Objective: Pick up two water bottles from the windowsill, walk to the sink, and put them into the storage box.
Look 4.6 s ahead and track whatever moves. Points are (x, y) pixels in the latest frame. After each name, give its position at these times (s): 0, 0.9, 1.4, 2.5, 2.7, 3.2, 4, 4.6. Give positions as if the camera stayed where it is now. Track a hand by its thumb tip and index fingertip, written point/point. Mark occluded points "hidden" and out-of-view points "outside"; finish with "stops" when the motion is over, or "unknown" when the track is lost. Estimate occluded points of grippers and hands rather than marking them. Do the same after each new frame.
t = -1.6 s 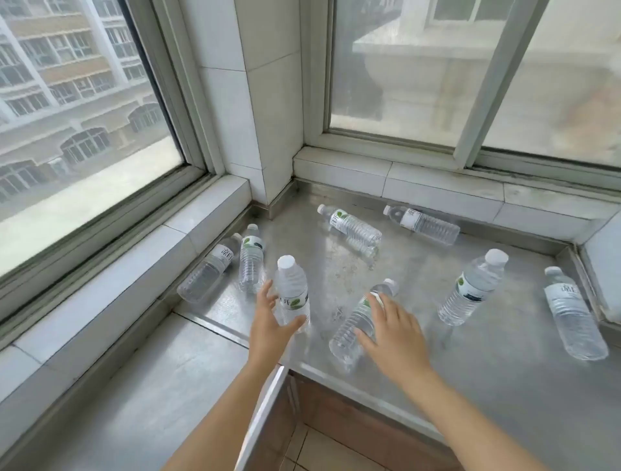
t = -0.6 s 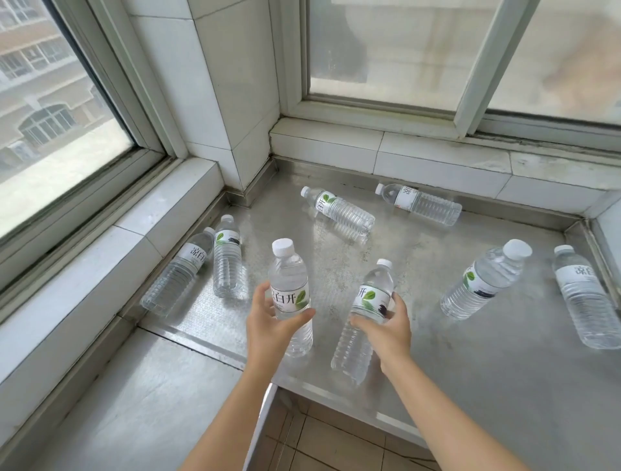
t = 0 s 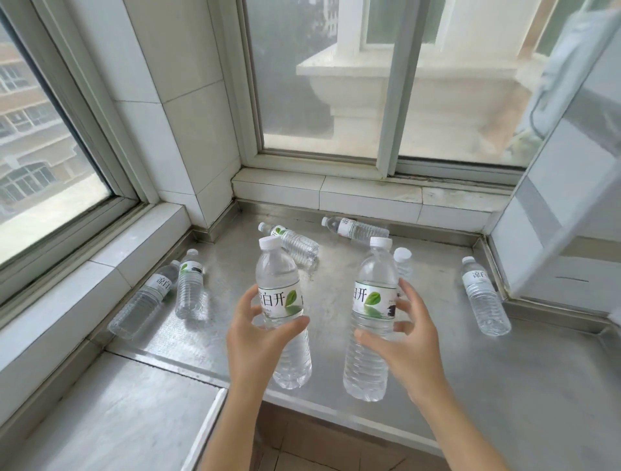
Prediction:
clear water bottle with white cap: (283, 311) outside hidden hidden hidden hidden hidden hidden
clear water bottle with white cap: (372, 319) outside hidden hidden hidden hidden hidden hidden
left hand: (309, 322)/(271, 287) outside/(550, 444) unknown
right hand: (356, 335)/(395, 277) outside unknown

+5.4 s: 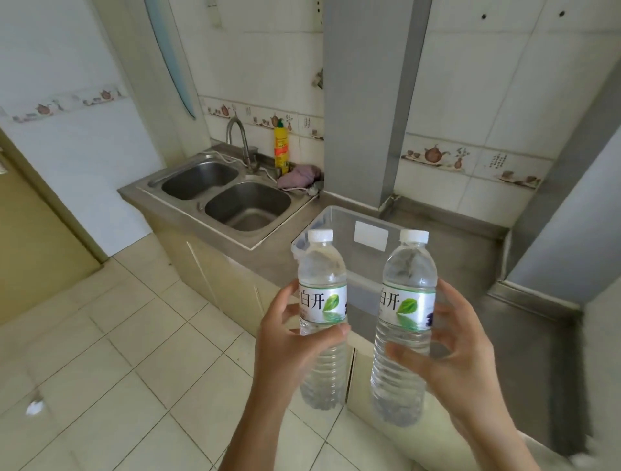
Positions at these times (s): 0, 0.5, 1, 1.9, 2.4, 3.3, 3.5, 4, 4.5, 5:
clear water bottle with white cap: (322, 317) (367, 206) (379, 211) (376, 218) (381, 191) hidden hidden hidden hidden hidden
clear water bottle with white cap: (405, 327) (396, 211) (401, 216) (400, 213) (405, 206) hidden hidden hidden hidden hidden
left hand: (348, 333)/(311, 284) (375, 229)/(362, 196) (387, 232)/(380, 205) (386, 232)/(380, 217) (403, 215)/(416, 204) outside unknown
right hand: (383, 356)/(425, 282) (381, 243)/(420, 194) (387, 239)/(414, 217) (397, 235)/(418, 218) (432, 254)/(452, 238) unknown

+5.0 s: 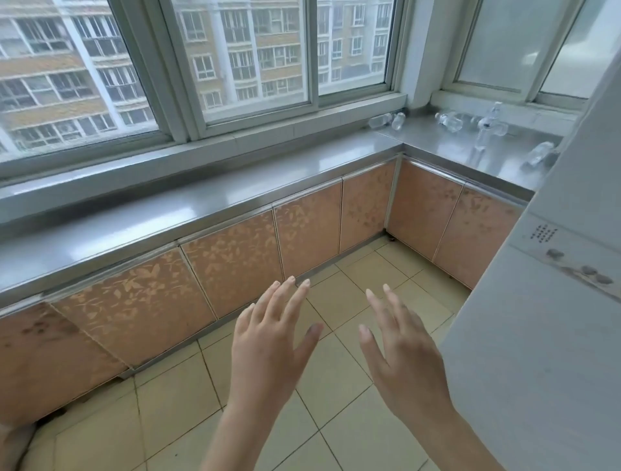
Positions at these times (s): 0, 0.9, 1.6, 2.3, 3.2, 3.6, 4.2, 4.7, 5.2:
clear water bottle with white cap: (380, 120) (380, 120) (380, 120) (380, 120) (380, 120) (388, 120) (389, 116) (390, 98) (374, 83)
clear water bottle with white cap: (399, 120) (399, 120) (399, 120) (399, 120) (399, 120) (400, 121) (403, 117) (407, 98) (391, 81)
left hand: (318, 325)/(304, 285) (360, 158)/(357, 147) (396, 126)/(391, 119) (405, 103)/(401, 102) (387, 123)/(384, 117) (394, 118)/(388, 113) (393, 114)/(388, 109) (398, 96)/(388, 88) (384, 82)/(373, 71)
right hand: (365, 328)/(367, 294) (381, 158)/(388, 154) (415, 116)/(417, 115) (420, 96)/(422, 98) (399, 115)/(405, 113) (395, 113)/(404, 118) (400, 114)/(407, 112) (405, 97)/(412, 91) (390, 83)/(394, 71)

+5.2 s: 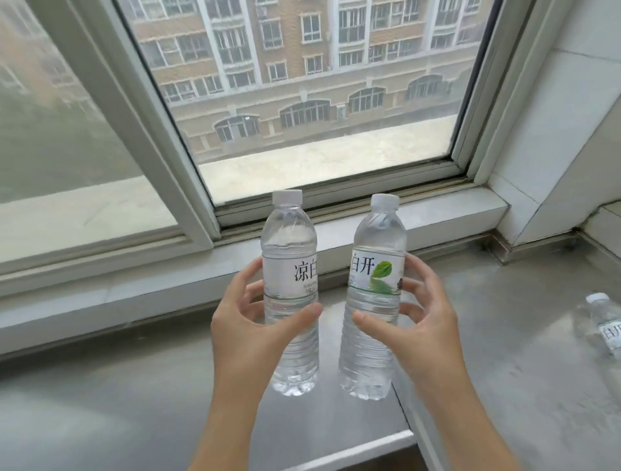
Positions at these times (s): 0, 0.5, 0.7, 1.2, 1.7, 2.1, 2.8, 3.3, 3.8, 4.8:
clear water bottle with white cap: (290, 293) outside hidden hidden hidden hidden hidden hidden hidden hidden
clear water bottle with white cap: (374, 296) outside outside hidden hidden hidden hidden hidden hidden hidden
left hand: (322, 317)/(273, 261) outside unknown
right hand: (353, 323)/(397, 256) outside unknown

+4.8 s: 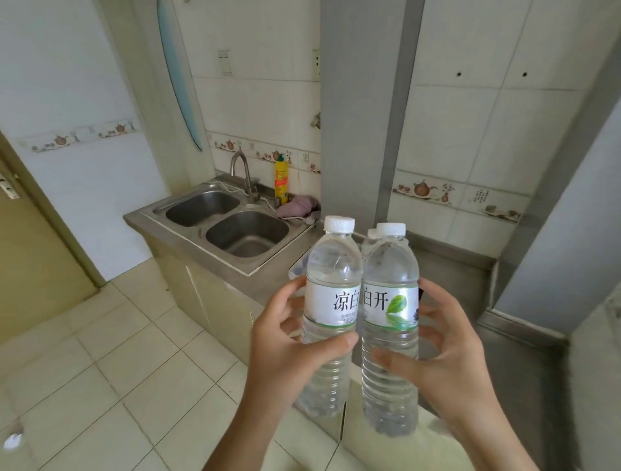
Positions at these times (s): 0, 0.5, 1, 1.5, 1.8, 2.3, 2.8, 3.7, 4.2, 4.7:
clear water bottle with white cap: (330, 317) (355, 221) (369, 250) (367, 261) (365, 262) (366, 252) (361, 252) (345, 252) hidden hidden
clear water bottle with white cap: (390, 328) (390, 259) (397, 279) (392, 288) (390, 283) (386, 282) (386, 282) (386, 282) hidden hidden
left hand: (356, 350)/(318, 284) (365, 244)/(353, 212) (373, 276)/(365, 248) (369, 286)/(363, 259) (370, 283)/(362, 260) (373, 260)/(365, 244) (407, 264)/(401, 241) outside/(577, 470) unknown
right hand: (370, 364)/(408, 283) (371, 269)/(400, 227) (379, 283)/(401, 257) (376, 286)/(393, 264) (377, 280)/(397, 261) (395, 273)/(402, 264) (436, 280)/(453, 268) outside unknown

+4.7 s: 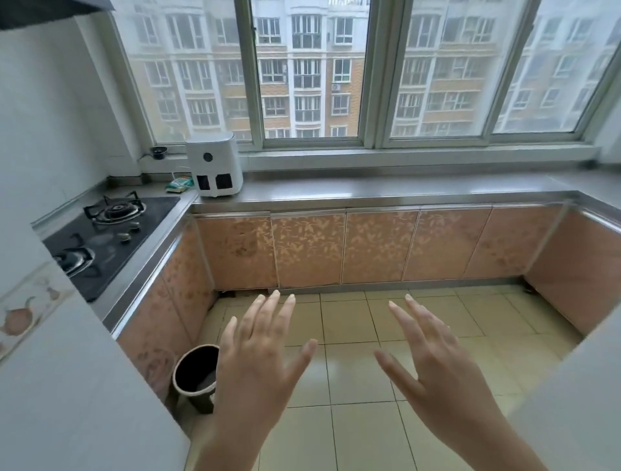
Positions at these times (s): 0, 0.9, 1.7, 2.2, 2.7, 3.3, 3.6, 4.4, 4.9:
left hand: (312, 340)/(292, 303) (443, 210)/(434, 199) (530, 168)/(521, 162) (554, 158)/(549, 155) (605, 159)/(602, 155) outside outside outside outside
right hand: (384, 353)/(389, 297) (496, 203)/(507, 192) (571, 159)/(578, 157) (588, 144)/(604, 143) outside outside outside outside outside

